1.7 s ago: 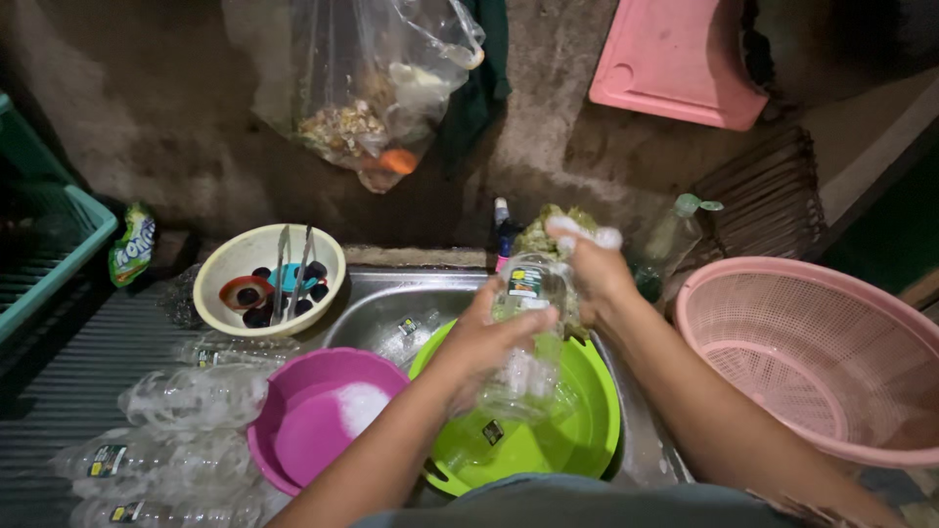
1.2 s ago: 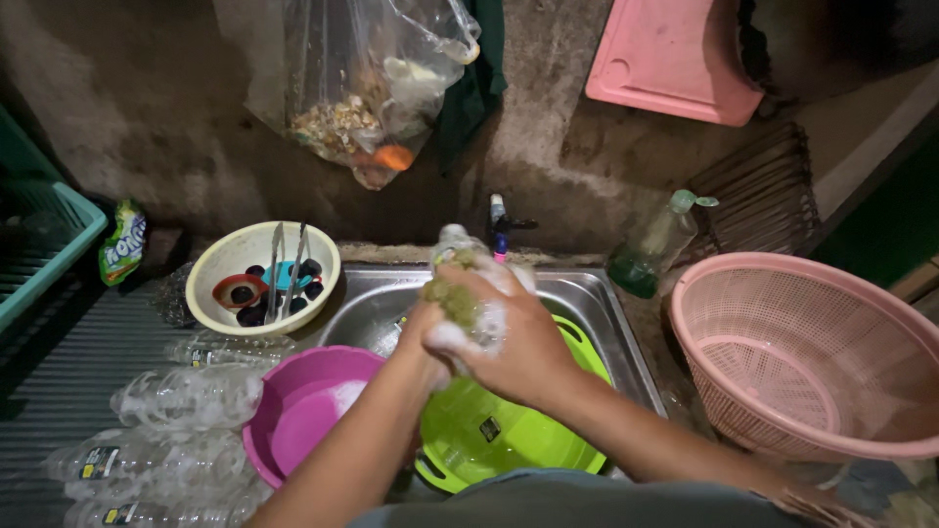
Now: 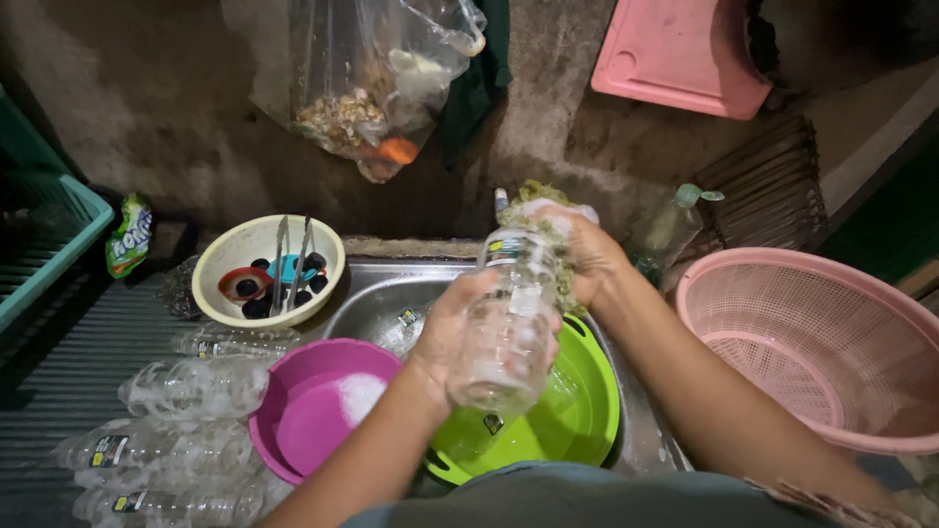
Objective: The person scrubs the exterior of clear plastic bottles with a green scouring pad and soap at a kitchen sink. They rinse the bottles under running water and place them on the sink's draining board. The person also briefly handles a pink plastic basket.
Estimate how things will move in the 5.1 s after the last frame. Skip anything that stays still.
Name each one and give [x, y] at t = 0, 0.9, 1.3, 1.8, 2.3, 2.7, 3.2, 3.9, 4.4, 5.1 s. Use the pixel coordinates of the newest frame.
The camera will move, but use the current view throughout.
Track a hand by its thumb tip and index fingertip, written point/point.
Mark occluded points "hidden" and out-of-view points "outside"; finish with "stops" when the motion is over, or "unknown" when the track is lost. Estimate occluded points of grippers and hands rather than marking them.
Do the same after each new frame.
green scouring pad: [544, 223] [489, 256] [475, 259] [462, 276] [480, 285] [443, 322] [394, 337] [397, 323] [314, 360] [255, 382]
clear plastic bottle: [509, 320] [472, 305] [457, 293] [458, 320] [394, 301] [226, 353] [201, 392] [126, 375] [135, 402] [143, 418]
clear plastic bottle: [150, 449] [150, 449] [150, 449] [150, 449] [150, 449] [150, 449] [150, 449] [53, 480] [38, 471] [38, 471]
left hand: [489, 273]/[550, 292] [436, 258]/[473, 262] [444, 241]/[468, 244] [446, 249]/[468, 256] [377, 270]/[375, 277] [222, 343]/[142, 394] [196, 392]/[97, 452] [143, 369]/[15, 425] [142, 402]/[31, 452] [182, 468]/[87, 420]
right hand: [528, 214]/[518, 212] [461, 268]/[462, 256] [468, 283]/[468, 246] [453, 297]/[460, 249] [475, 277]/[472, 259] [452, 282]/[430, 284] [400, 296]/[381, 295] [411, 290]/[387, 290] [307, 314]/[277, 330] [222, 357]/[216, 360]

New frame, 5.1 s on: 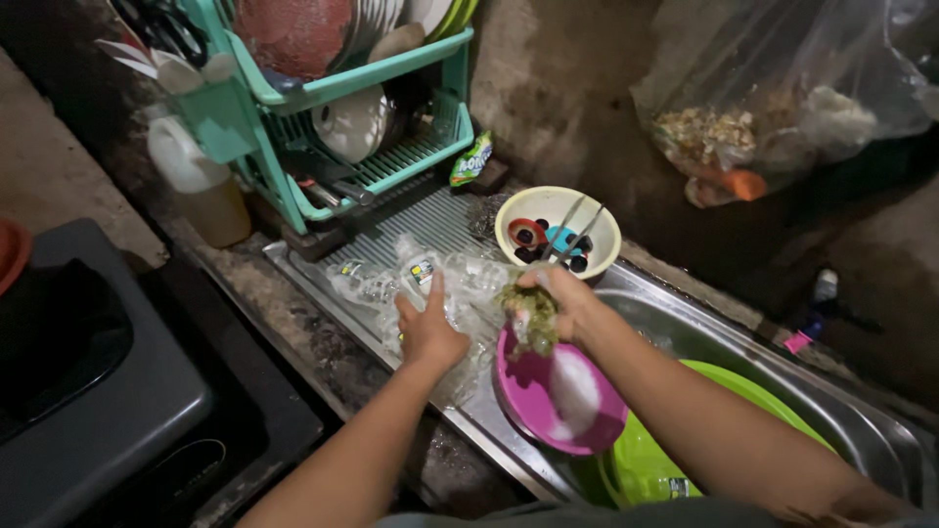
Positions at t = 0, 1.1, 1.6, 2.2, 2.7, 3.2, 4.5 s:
green scouring pad: [530, 314] [521, 313] [623, 323] [846, 437] [845, 471] [855, 492] outside
clear plastic bottle: [672, 485] [672, 485] [672, 485] [672, 485] [672, 485] [710, 488] [866, 350]
left hand: [461, 339]/[435, 270] [456, 301]/[432, 269] [583, 285]/[568, 258] [791, 387]/[779, 353] [757, 487]/[745, 457] [740, 525]/[734, 469] [910, 364]/[899, 333]
right hand: [522, 281]/[515, 280] [515, 281]/[504, 281] [659, 272]/[613, 280] [912, 408]/[860, 395] [894, 462]/[870, 448] [898, 474]/[855, 461] outside

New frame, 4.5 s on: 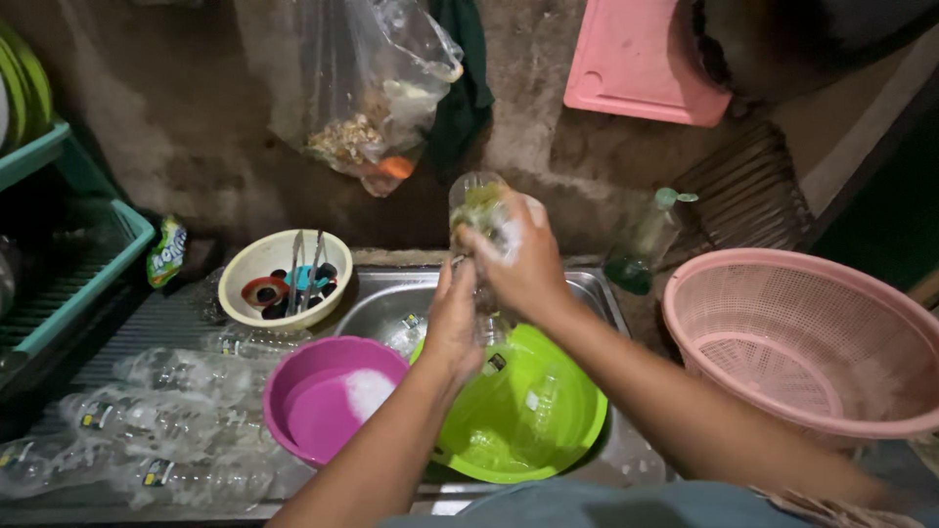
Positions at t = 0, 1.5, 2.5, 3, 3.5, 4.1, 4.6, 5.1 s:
green scouring pad: [483, 217] [521, 206] [513, 233] [517, 210] [407, 272] [464, 290] [470, 293] [490, 302]
clear plastic bottle: [477, 257] [487, 266] [476, 309] [480, 322] [395, 269] [406, 251] [412, 244] [421, 271]
left hand: [472, 256]/[472, 237] [445, 253]/[501, 267] [496, 304]/[476, 255] [504, 283]/[483, 248] [390, 213]/[404, 229] [367, 216]/[402, 219] [398, 208]/[412, 212] [401, 243]/[364, 222]
right hand: [468, 230]/[496, 186] [489, 192]/[475, 200] [488, 207]/[480, 218] [475, 199]/[489, 186] [398, 321]/[420, 253] [432, 274]/[431, 284] [449, 261]/[431, 266] [481, 263]/[469, 290]

